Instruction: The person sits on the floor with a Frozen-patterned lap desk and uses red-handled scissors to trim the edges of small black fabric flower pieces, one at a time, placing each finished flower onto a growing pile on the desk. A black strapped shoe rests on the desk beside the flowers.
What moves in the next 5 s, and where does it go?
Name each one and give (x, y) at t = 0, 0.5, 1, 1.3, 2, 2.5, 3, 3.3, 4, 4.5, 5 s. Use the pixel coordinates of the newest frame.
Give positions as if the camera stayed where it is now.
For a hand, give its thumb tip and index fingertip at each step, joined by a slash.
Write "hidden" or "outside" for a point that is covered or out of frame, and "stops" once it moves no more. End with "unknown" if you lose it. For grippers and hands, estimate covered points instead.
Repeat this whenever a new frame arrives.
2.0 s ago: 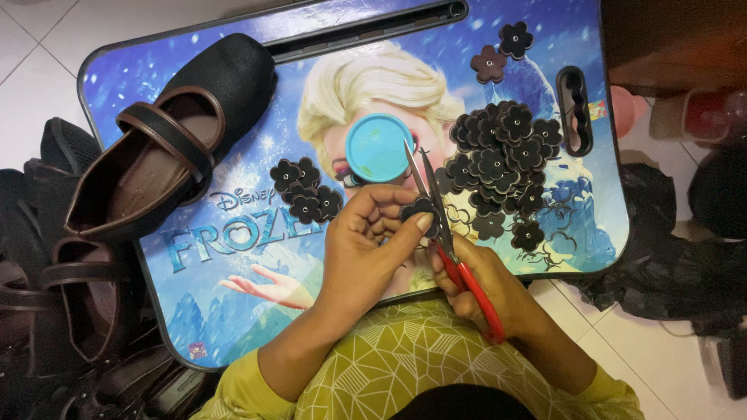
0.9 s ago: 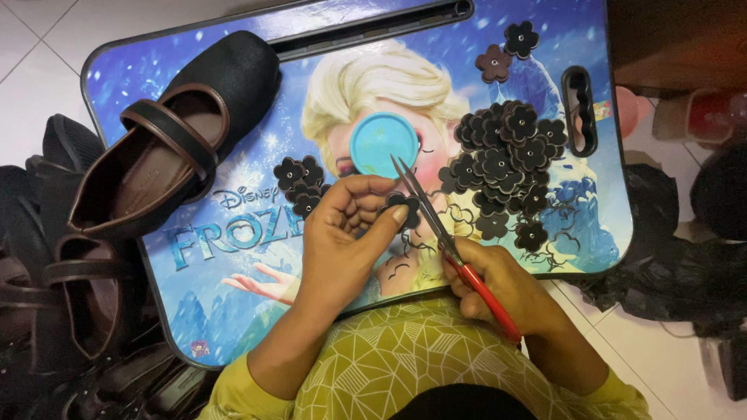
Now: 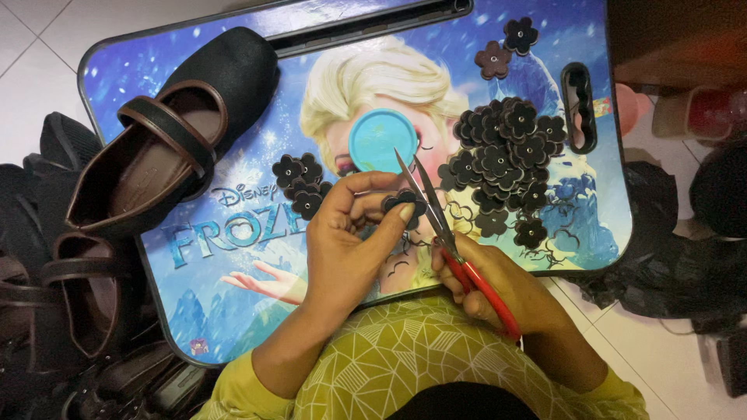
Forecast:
small black fabric flower: (403, 209) (404, 210) (397, 208) (399, 207) (416, 216) (418, 216) (418, 215) (416, 215) (401, 210) (409, 213) (415, 215)
left hand: (406, 213)/(394, 182) (408, 215)/(396, 182) (399, 213)/(383, 180) (399, 214)/(386, 182) (415, 222)/(406, 197) (418, 219)/(408, 201) (419, 218)/(408, 200) (416, 217)/(404, 193) (399, 212)/(387, 181) (407, 217)/(396, 184) (414, 218)/(407, 189)
right hand: (475, 304)/(437, 271) (475, 311)/(452, 277) (472, 312)/(455, 281) (479, 299)/(442, 268) (471, 311)/(441, 269) (473, 308)/(442, 268) (468, 307)/(443, 267) (471, 308)/(449, 272) (474, 309)/(456, 281) (474, 314)/(443, 268) (474, 312)/(445, 271)

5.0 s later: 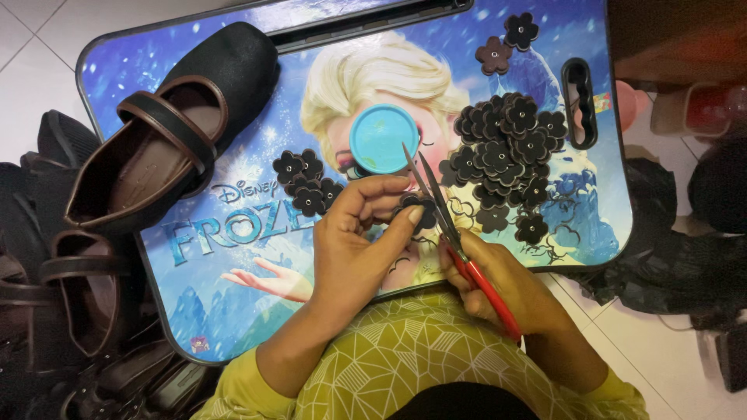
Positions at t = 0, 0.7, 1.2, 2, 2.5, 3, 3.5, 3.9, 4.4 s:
small black fabric flower: (416, 211) (417, 209) (412, 207) (410, 196) (418, 209) (415, 210) (409, 207) (407, 204) (413, 202)
left hand: (415, 214)/(408, 185) (416, 213)/(408, 184) (410, 209)/(399, 179) (416, 208)/(395, 163) (426, 220)/(409, 176) (421, 224)/(403, 177) (411, 218)/(395, 175) (408, 212)/(393, 174) (414, 210)/(399, 172)
right hand: (476, 308)/(446, 267) (473, 309)/(448, 264) (477, 308)/(452, 271) (475, 307)/(443, 266) (474, 310)/(441, 260) (481, 316)/(451, 273) (478, 317)/(464, 281) (472, 314)/(458, 276) (483, 309)/(431, 268)

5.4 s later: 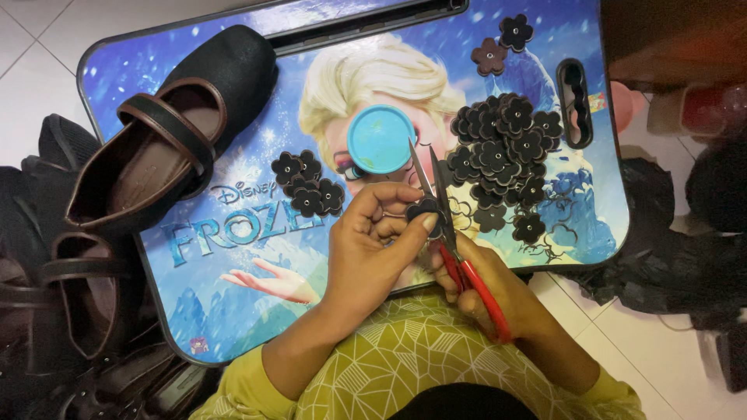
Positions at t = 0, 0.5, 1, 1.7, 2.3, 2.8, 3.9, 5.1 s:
small black fabric flower: (425, 217) (419, 216) (416, 216) (412, 212) (399, 210) (392, 205) (407, 215) (398, 210)
left hand: (429, 221)/(417, 191) (423, 222)/(412, 195) (421, 221)/(411, 194) (413, 216)/(406, 193) (401, 213)/(391, 183) (400, 210)/(386, 174) (416, 221)/(400, 183) (404, 219)/(389, 184)
right hand: (470, 303)/(433, 263) (474, 304)/(423, 262) (468, 303)/(425, 264) (466, 303)/(441, 272) (469, 307)/(452, 279) (465, 311)/(454, 283) (469, 313)/(442, 274) (470, 317)/(458, 282)

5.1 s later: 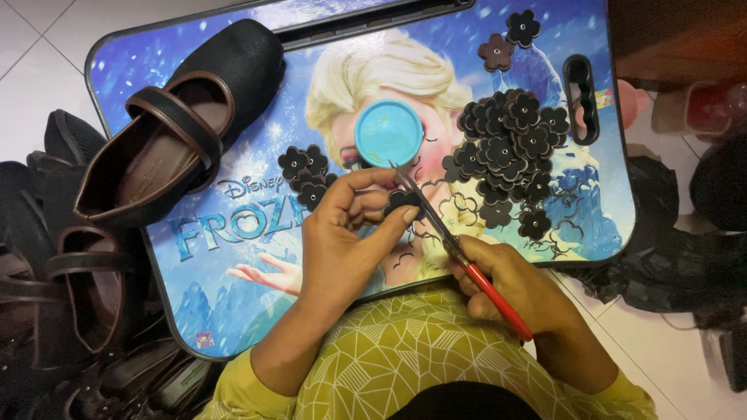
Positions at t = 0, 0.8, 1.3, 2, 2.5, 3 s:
red-handled scissors: (449, 241) (463, 229) (470, 227) (669, 206) (543, 209) (561, 196)
small black fabric flower: (404, 205) (370, 179) (331, 178) stops
left hand: (410, 215)/(395, 180) (357, 178)/(345, 146) (272, 180)/(252, 143) (457, 243)/(460, 224) (478, 229)/(483, 190) (480, 215)/(481, 195)
right hand: (475, 312)/(462, 279) (487, 290)/(445, 256) (492, 289)/(449, 253) (598, 244)/(620, 225) (503, 234)/(553, 223) (512, 224)/(557, 211)

